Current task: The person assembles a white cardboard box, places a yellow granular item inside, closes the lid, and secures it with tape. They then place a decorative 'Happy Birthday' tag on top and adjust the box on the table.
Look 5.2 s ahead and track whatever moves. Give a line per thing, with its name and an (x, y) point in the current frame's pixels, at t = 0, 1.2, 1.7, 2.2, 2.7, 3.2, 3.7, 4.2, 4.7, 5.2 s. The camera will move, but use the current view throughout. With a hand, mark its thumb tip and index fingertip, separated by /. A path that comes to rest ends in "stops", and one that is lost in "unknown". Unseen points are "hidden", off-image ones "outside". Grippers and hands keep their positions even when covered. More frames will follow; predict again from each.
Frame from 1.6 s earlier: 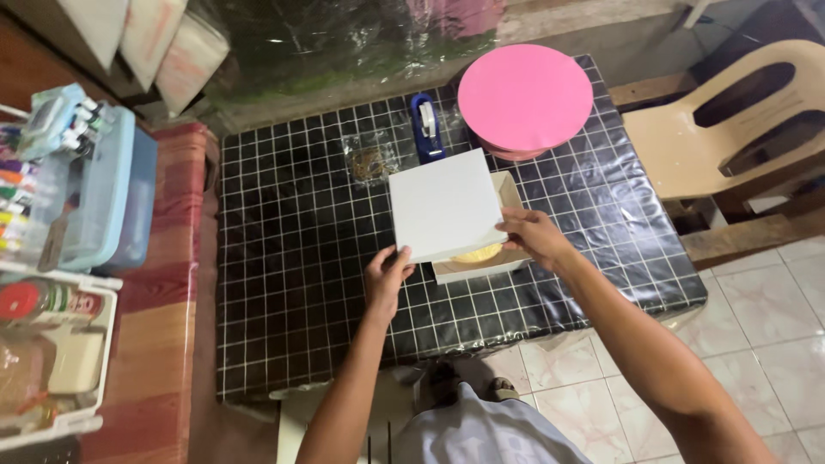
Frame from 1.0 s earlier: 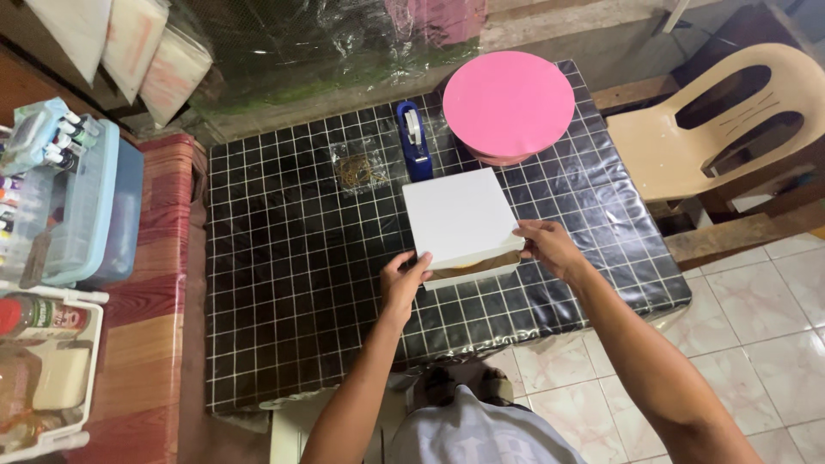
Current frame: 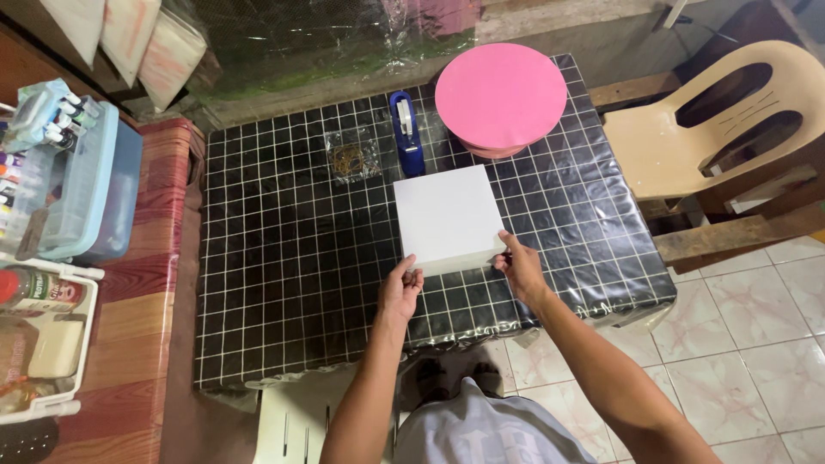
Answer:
white cardboard box lid: (449, 214) (448, 214) (448, 215) (446, 217) (444, 214) (446, 215) (442, 212) (417, 216) (392, 216) (391, 214)
left hand: (411, 258)/(404, 269) (408, 255)/(408, 268) (404, 255)/(411, 265) (406, 260)/(402, 273) (412, 222)/(392, 191) (415, 222)/(395, 188) (421, 231)/(397, 198) (394, 235)/(373, 202) (369, 235)/(347, 202) (369, 232)/(346, 200)
right hand: (503, 234)/(497, 246) (501, 235)/(493, 248) (503, 235)/(494, 247) (501, 241)/(501, 257) (475, 205)/(483, 173) (475, 195)/(481, 168) (477, 192)/(489, 167) (452, 194)/(462, 180) (426, 159)/(432, 158) (414, 136)/(412, 141)

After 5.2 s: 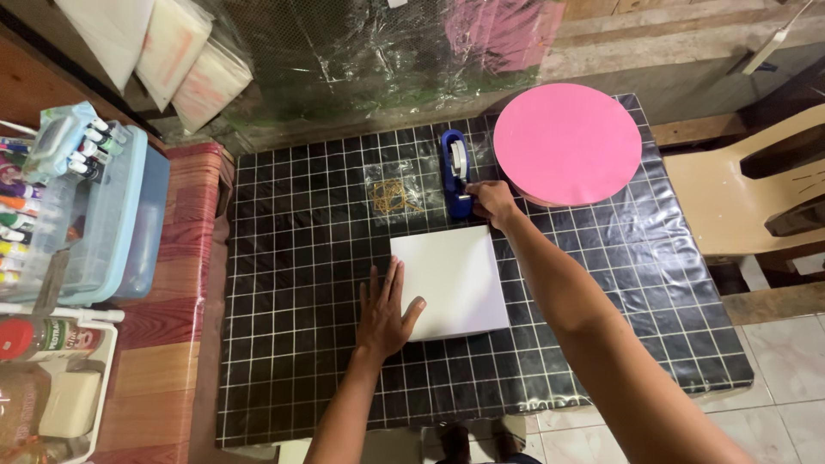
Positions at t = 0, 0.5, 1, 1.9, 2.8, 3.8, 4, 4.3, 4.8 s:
white cardboard box lid: (449, 282) (448, 281) (448, 282) (446, 282) (461, 289) stops
left hand: (424, 302)/(399, 263) (424, 301)/(399, 260) (425, 301)/(399, 261) (424, 302)/(398, 261) (458, 329)/(421, 286) (466, 346)/(429, 299) stops
right hand: (470, 186)/(466, 190) (467, 194)/(466, 198) (466, 205)/(473, 206) (480, 199)/(480, 206) (505, 358)/(503, 359) (477, 349)/(475, 351) (474, 346)/(472, 349) (473, 343)/(475, 350) (472, 345)/(502, 354)

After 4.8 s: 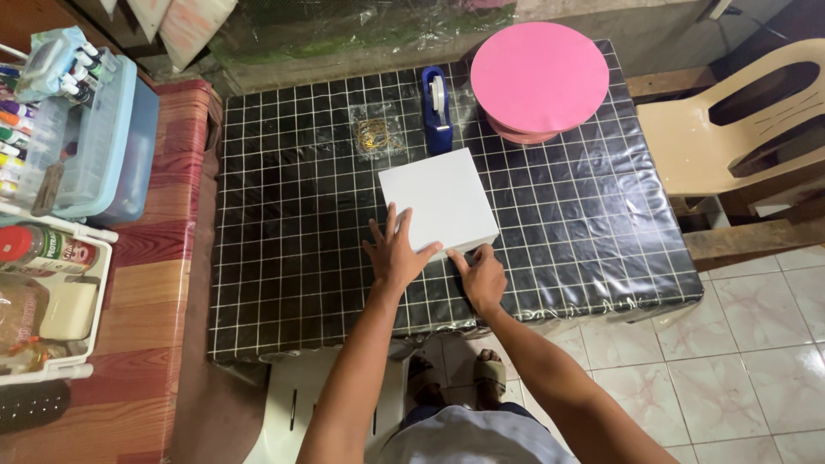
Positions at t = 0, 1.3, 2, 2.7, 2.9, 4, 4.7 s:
white cardboard box lid: (438, 202) (407, 215) (393, 209) (385, 190) stops
left hand: (441, 249)/(408, 210) (374, 242)/(327, 235) (361, 236)/(334, 204) (379, 218)/(336, 188) (372, 221)/(339, 184) (359, 231)/(338, 184) (358, 230)/(336, 183)
right hand: (449, 253)/(476, 263) (461, 240)/(457, 231) (461, 219)/(454, 210) (450, 210)/(447, 201) (464, 161)/(459, 163) (448, 135)/(448, 136) (448, 151)/(448, 149)

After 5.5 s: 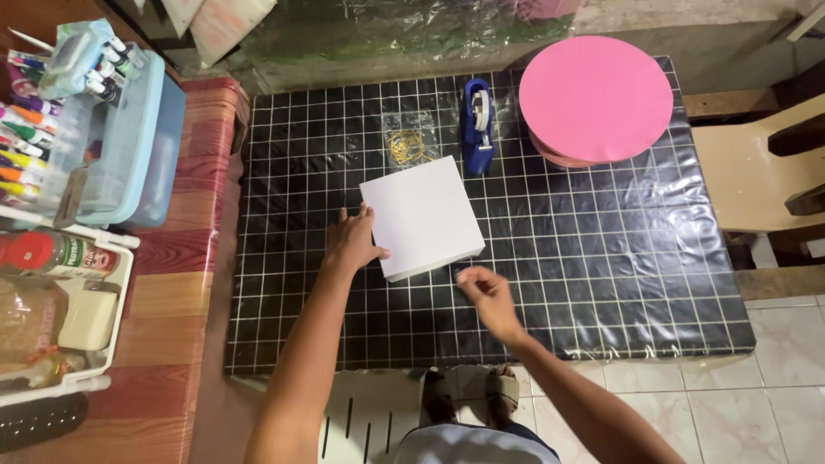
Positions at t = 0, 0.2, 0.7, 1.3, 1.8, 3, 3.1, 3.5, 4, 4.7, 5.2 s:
left hand: (389, 260)/(369, 206) (387, 261)/(367, 206) (389, 259)/(369, 206) (389, 261)/(370, 207) (390, 259)/(370, 206) (428, 290)/(380, 273) (433, 292)/(383, 270) (435, 289)/(382, 268) (400, 258)/(366, 224) (414, 290)/(373, 217) (412, 287)/(377, 212)
right hand: (461, 277)/(457, 284) (440, 281)/(437, 283) (435, 270)/(433, 274) (434, 267)/(440, 280) (445, 276)/(464, 288) (461, 185)/(453, 165) (458, 184)/(452, 162) (440, 170)/(435, 158) (488, 220)/(476, 209) (501, 164)/(499, 164) (486, 141)/(484, 144)

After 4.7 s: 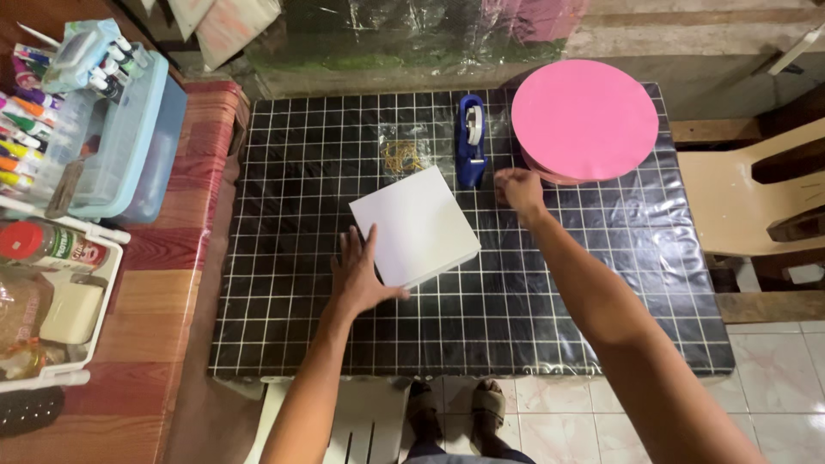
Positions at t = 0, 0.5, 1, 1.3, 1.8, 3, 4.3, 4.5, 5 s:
right hand: (498, 178)/(495, 178) (484, 156)/(481, 159) (486, 166)/(483, 167) (481, 177)/(481, 178) (475, 191)/(474, 192) (439, 283)/(440, 288) (433, 281)/(445, 291) (431, 283)/(446, 290) (448, 281)/(469, 279)

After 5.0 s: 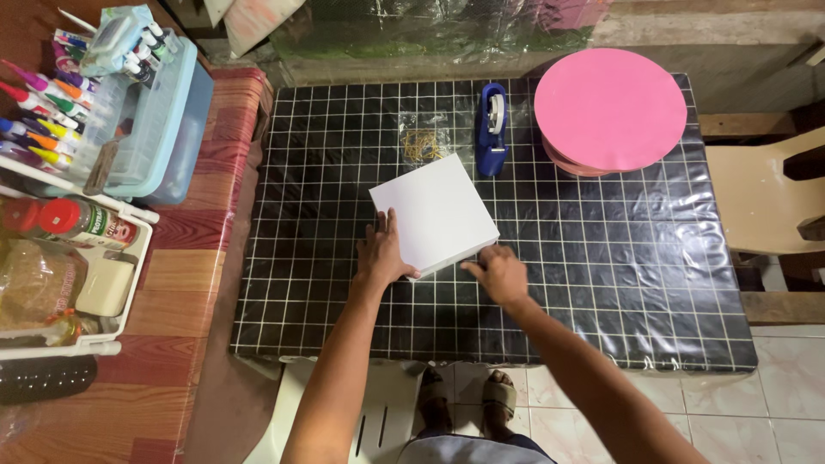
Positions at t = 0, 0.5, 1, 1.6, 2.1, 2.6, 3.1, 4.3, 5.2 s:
white cardboard box lid: (433, 214) (433, 213) (433, 212) (433, 209) (433, 210) (435, 208) (439, 218) (454, 222) (454, 223)
left hand: (419, 278)/(389, 207) (417, 278)/(387, 206) (417, 278)/(387, 205) (417, 276)/(388, 204) (417, 278)/(387, 206) (421, 273)/(383, 212) (441, 283)/(399, 268) (461, 262)/(417, 199) (463, 267)/(411, 215)
right hand: (463, 267)/(483, 266) (518, 155)/(519, 156) (506, 138)/(502, 143) (499, 159)/(494, 158) (496, 165)/(497, 168) (472, 153)/(474, 149) (469, 164)/(466, 143) (489, 287)/(486, 287) (468, 276)/(466, 285)

